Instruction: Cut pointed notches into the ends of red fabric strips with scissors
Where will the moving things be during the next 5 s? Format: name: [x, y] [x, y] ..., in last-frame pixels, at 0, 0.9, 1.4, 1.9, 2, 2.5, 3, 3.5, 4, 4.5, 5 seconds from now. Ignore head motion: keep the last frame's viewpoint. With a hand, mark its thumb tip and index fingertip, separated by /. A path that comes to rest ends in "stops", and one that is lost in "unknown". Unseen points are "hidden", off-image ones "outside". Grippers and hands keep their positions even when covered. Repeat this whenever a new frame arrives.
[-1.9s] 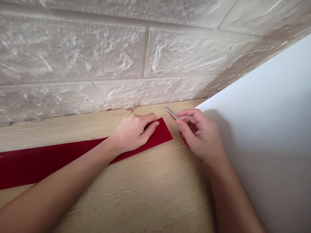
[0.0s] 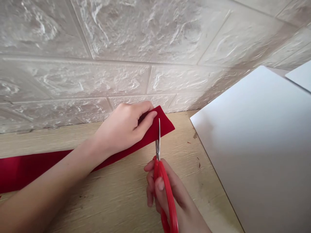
red-handled scissors: [160, 170] [157, 167] [156, 168] [156, 169] [156, 169] [157, 168] [156, 167] [157, 167] [156, 166] stops
red fabric strip: [53, 161] [47, 160] [46, 160] [47, 161] [48, 161] [48, 160] stops
left hand: [153, 113]/[146, 124] [151, 111]/[142, 125] [151, 112]/[141, 125] [151, 113]/[142, 126] [151, 114]/[142, 126] [151, 115]/[142, 127] [151, 113]/[140, 126] [152, 115]/[143, 126] [150, 114]/[139, 126] stops
right hand: [154, 168]/[145, 175] [148, 165]/[145, 176] [147, 167]/[146, 180] [149, 169]/[144, 178] [149, 171]/[143, 180] [150, 168]/[147, 183] [148, 167]/[151, 184] [149, 174]/[147, 182] [149, 164]/[151, 184] stops

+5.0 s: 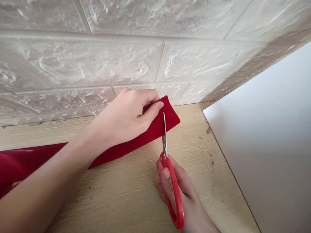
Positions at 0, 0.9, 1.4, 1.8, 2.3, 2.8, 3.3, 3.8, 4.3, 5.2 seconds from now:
red-handled scissors: [166, 163] [166, 163] [166, 163] [165, 162] [166, 160] [165, 158] [165, 157] [167, 157] stops
left hand: [160, 105]/[150, 118] [161, 105]/[150, 119] [161, 105]/[151, 119] [161, 104]/[151, 119] [163, 106]/[151, 120] [162, 106]/[150, 120] [162, 109]/[149, 123] [164, 111]/[150, 125] [164, 111]/[154, 124] [165, 115]/[152, 127]
right hand: [158, 162]/[162, 183] [159, 162]/[161, 181] [159, 164]/[158, 181] [159, 162]/[158, 180] [159, 162]/[158, 178] [156, 159]/[156, 177] [157, 158]/[156, 176] [158, 157]/[156, 174] [158, 157]/[156, 172] [161, 156]/[159, 174]

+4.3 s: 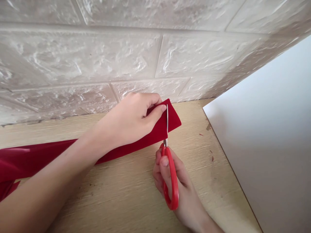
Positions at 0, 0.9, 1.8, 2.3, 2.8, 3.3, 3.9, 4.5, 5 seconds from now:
red-handled scissors: [167, 151] [168, 152] [170, 151] [171, 150] [173, 150] [173, 149] stops
left hand: [163, 107]/[153, 120] [164, 111]/[151, 123] [167, 116]/[154, 127] [167, 115]/[153, 126] [168, 117]/[155, 128] [167, 118]/[155, 128] [168, 119]/[157, 131] [167, 121]/[159, 134] [167, 121]/[154, 133]

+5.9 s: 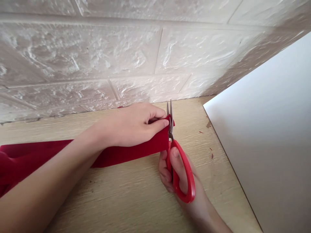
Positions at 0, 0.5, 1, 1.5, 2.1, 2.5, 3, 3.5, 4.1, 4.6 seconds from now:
red-handled scissors: [173, 142] [200, 132] [205, 132] [217, 166] stops
red fabric strip: [51, 150] [53, 150] [60, 153] [61, 152] [94, 170] [94, 170] [85, 178] [67, 196] [53, 172] [74, 163]
red triangular fabric offcut: hidden [162, 120] [162, 120] [162, 120] [162, 120] [162, 120] [162, 120] [125, 124] [121, 118] [121, 118]
left hand: [167, 123]/[152, 132] [171, 118]/[158, 130] [175, 117]/[159, 129] [179, 116]/[168, 132] [67, 121]/[81, 117] unknown
right hand: [170, 144]/[165, 161] [192, 133]/[181, 146] [204, 136]/[200, 132] [182, 122]/[176, 121] [260, 139]/[202, 128] [234, 112]/[198, 127] [213, 119]/[190, 130] [210, 123]/[188, 134] [196, 128]/[182, 139] [193, 128]/[182, 141]

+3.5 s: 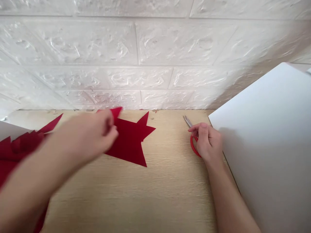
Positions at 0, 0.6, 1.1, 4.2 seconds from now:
red fabric strip: [121, 137] [111, 131] [117, 132] outside
left hand: [117, 135]/[111, 136] [137, 134]/[135, 137] [147, 134]/[143, 137] unknown
right hand: [202, 122]/[188, 132] [191, 124]/[184, 135] [190, 125]/[183, 136] [168, 133]/[166, 135]

